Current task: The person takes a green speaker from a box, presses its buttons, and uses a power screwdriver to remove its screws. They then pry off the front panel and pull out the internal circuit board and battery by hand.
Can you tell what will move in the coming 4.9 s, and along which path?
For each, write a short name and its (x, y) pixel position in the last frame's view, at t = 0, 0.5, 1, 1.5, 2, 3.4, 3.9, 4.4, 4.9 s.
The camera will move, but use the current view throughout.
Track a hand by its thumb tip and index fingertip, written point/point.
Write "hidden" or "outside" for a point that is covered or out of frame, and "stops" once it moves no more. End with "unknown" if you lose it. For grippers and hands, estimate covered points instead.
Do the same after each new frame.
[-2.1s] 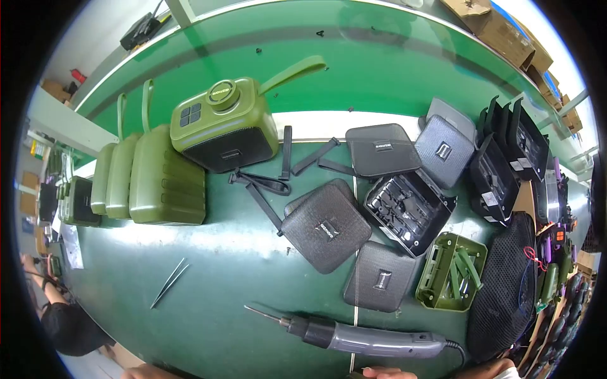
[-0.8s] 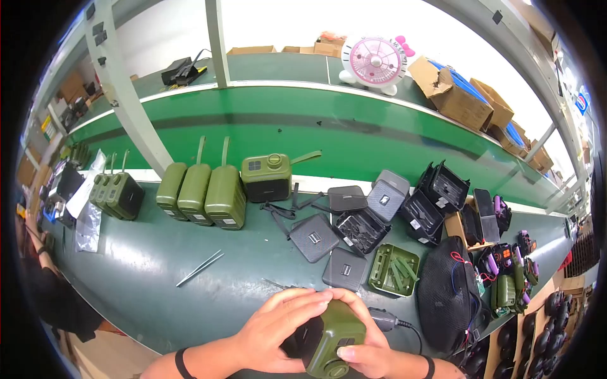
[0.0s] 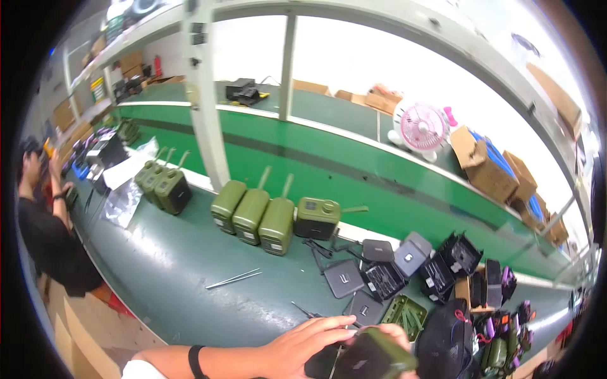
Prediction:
green speaker body: (373, 357) (460, 362) outside (327, 377) (320, 364) (323, 366) outside (321, 372) (318, 375)
dark speaker grille panel: (360, 361) (459, 364) outside outside (322, 363) (330, 368) outside (329, 372) (327, 375)
metal tweezers: (233, 279) (233, 279) (269, 308) (314, 374) (294, 373) hidden hidden hidden hidden
left hand: outside/(355, 334) (354, 366)/(372, 336) (262, 329)/(251, 312) outside/(318, 361) (289, 375)/(281, 369) outside (306, 371)/(304, 375) outside outside
right hand: (402, 376)/(380, 327) (512, 359)/(458, 325) (392, 374)/(319, 361) (373, 358)/(340, 357) outside/(322, 364) outside/(332, 344) outside/(307, 358) outside/(326, 362) outside/(328, 357)

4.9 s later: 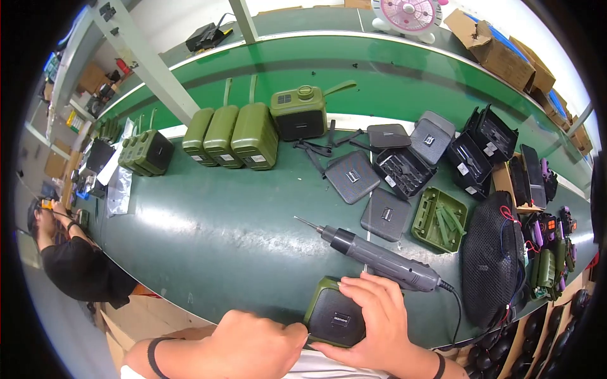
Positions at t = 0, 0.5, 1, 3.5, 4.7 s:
green speaker body: (335, 316) (332, 303) (350, 328) (350, 328) (345, 314)
dark speaker grille panel: (339, 318) (344, 312) (423, 223) (378, 213) (378, 213)
metal tweezers: hidden hidden (269, 256) (253, 260) (253, 260)
gray power screwdriver: (379, 258) (379, 258) (379, 258) (318, 261) (152, 320)
left hand: (300, 343)/(290, 343) (311, 338)/(303, 340) (266, 280)/(265, 262) (328, 321)/(377, 284) (95, 354)/(236, 353)
right hand: (318, 342)/(343, 289) (324, 333)/(353, 282) (416, 248)/(425, 211) (464, 313)/(471, 289) (319, 337)/(327, 257)

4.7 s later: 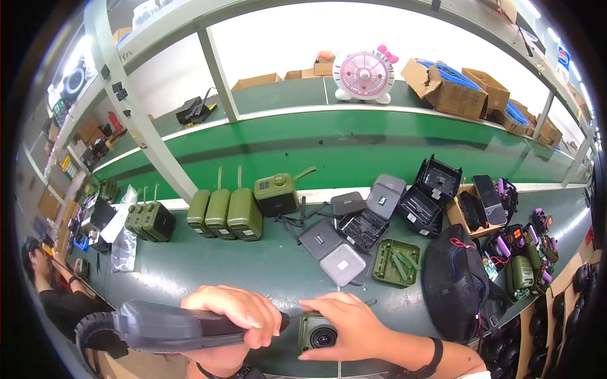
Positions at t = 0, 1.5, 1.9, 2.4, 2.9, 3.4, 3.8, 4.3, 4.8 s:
green speaker body: (320, 334) (330, 339) (329, 333) (329, 337) (334, 321) (337, 317) (339, 322) (339, 326) (334, 335)
gray power screwdriver: (194, 327) hidden (264, 368) (302, 320) hidden hidden hidden hidden (333, 312)
left hand: (171, 332)/(249, 322) outside outside (317, 314)/(349, 313) (350, 368)/(360, 327) (331, 329)/(354, 306) (337, 332)/(356, 309) (362, 325)/(356, 306) (363, 336)/(356, 312)
right hand: (305, 357)/(303, 298) (331, 362)/(311, 317) (334, 355)/(328, 296) (334, 357)/(326, 295) (337, 359)/(327, 299) (335, 358)/(329, 310) (335, 356)/(328, 311) (334, 351)/(326, 307) (334, 347)/(325, 295)

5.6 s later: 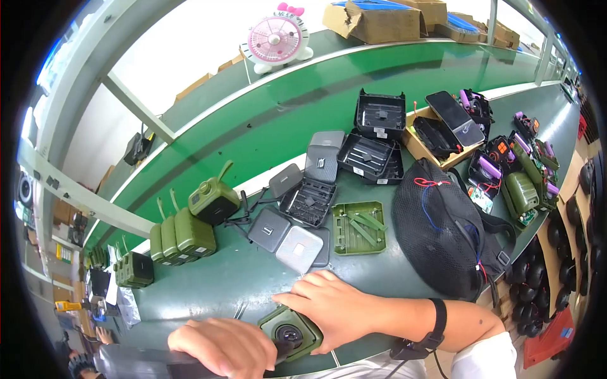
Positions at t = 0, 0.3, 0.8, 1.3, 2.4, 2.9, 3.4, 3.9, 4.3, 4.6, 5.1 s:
green speaker body: (289, 334) (293, 332) (296, 324) (295, 323) hidden (264, 330) (246, 288) (244, 292) (232, 291) (229, 292) (219, 291)
green speaker back cover: hidden hidden hidden hidden hidden (280, 312) (257, 271) (262, 268) (266, 272) (315, 219) (329, 231)
gray power screwdriver: (161, 364) (203, 372) hidden hidden (358, 301) hidden hidden hidden (347, 301) stops
left hand: outside/(225, 371) outside/(279, 373) outside outside (324, 346)/(308, 325) (269, 339)/(257, 292) (210, 286)/(238, 249) (220, 283)/(233, 252) (194, 282)/(222, 251) (182, 280)/(224, 247) (176, 278)/(211, 250)
right hand: (318, 346)/(278, 296) (319, 344)/(279, 298) (318, 346)/(284, 297) (319, 348)/(282, 299) (377, 372)/(367, 341) (283, 366)/(274, 284) (229, 305)/(234, 254) (237, 298)/(236, 251) (234, 286)/(240, 234) (327, 178)/(278, 209) (323, 219)/(313, 200)

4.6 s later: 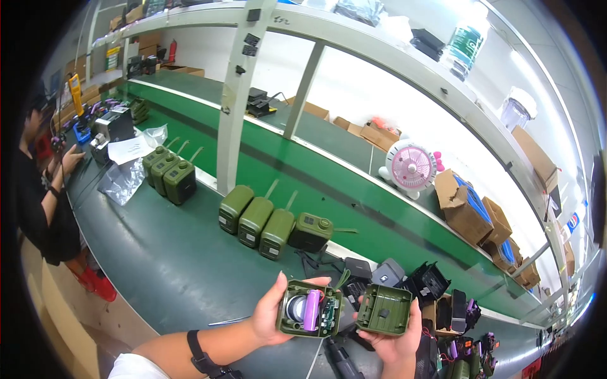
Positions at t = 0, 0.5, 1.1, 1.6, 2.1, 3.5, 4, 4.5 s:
green speaker body: (309, 310) (298, 304) (298, 308) (315, 318) (325, 323) (307, 346) (310, 345) (298, 342)
green speaker back cover: (384, 310) (372, 320) (391, 327) stops
circuit board with green control panel: (329, 312) (323, 307) (325, 311) (339, 316) (346, 318) (302, 353) stops
left hand: (279, 269)/(327, 280) (270, 261)/(324, 275) (275, 264)/(326, 279) (286, 280)/(329, 284) (323, 314)/(319, 292) (296, 339)/(300, 328) (301, 342)/(298, 330) (295, 353)/(297, 335)
right hand: (418, 299)/(377, 290) (386, 313)/(386, 299) (406, 322)/(407, 313) (320, 365)/(353, 306) (322, 354)/(350, 306) (306, 366)/(312, 318) (308, 366)/(312, 323) (308, 364)/(308, 326)

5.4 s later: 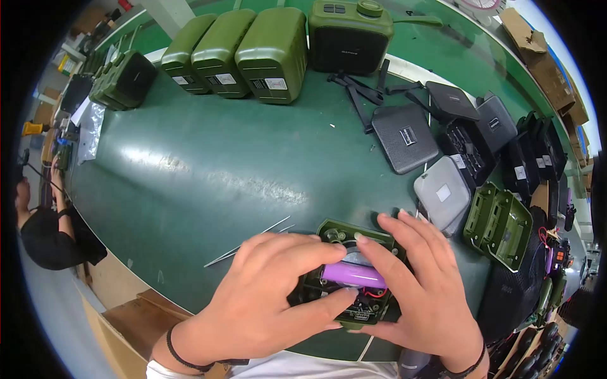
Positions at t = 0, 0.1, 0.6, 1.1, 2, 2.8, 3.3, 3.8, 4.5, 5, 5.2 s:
green speaker body: (353, 275) (353, 276) (369, 264) (374, 256) (376, 230) stops
circuit board with green control panel: (360, 310) (362, 312) (380, 304) (401, 290) (399, 290) (402, 286) (399, 286) (400, 286) (389, 302) (394, 304) (386, 301)
left hand: (329, 324)/(346, 300) (332, 329)/(349, 305) (378, 303)/(378, 268) (370, 309)/(385, 243) (365, 298)/(395, 271) (365, 289)/(397, 267) (363, 292)/(390, 269) (377, 292)/(394, 256) (366, 294)/(385, 272) (355, 296)/(384, 277) (350, 310)/(368, 286)
right hand: (366, 317)/(363, 244) (364, 311)/(363, 244) (367, 314)/(388, 234) (375, 294)/(401, 249) (383, 304)/(402, 300) (381, 305)/(406, 304) (391, 294)/(410, 303) (375, 299)/(415, 271) (380, 296)/(400, 292) (397, 296)/(412, 294) (389, 307)/(410, 301)

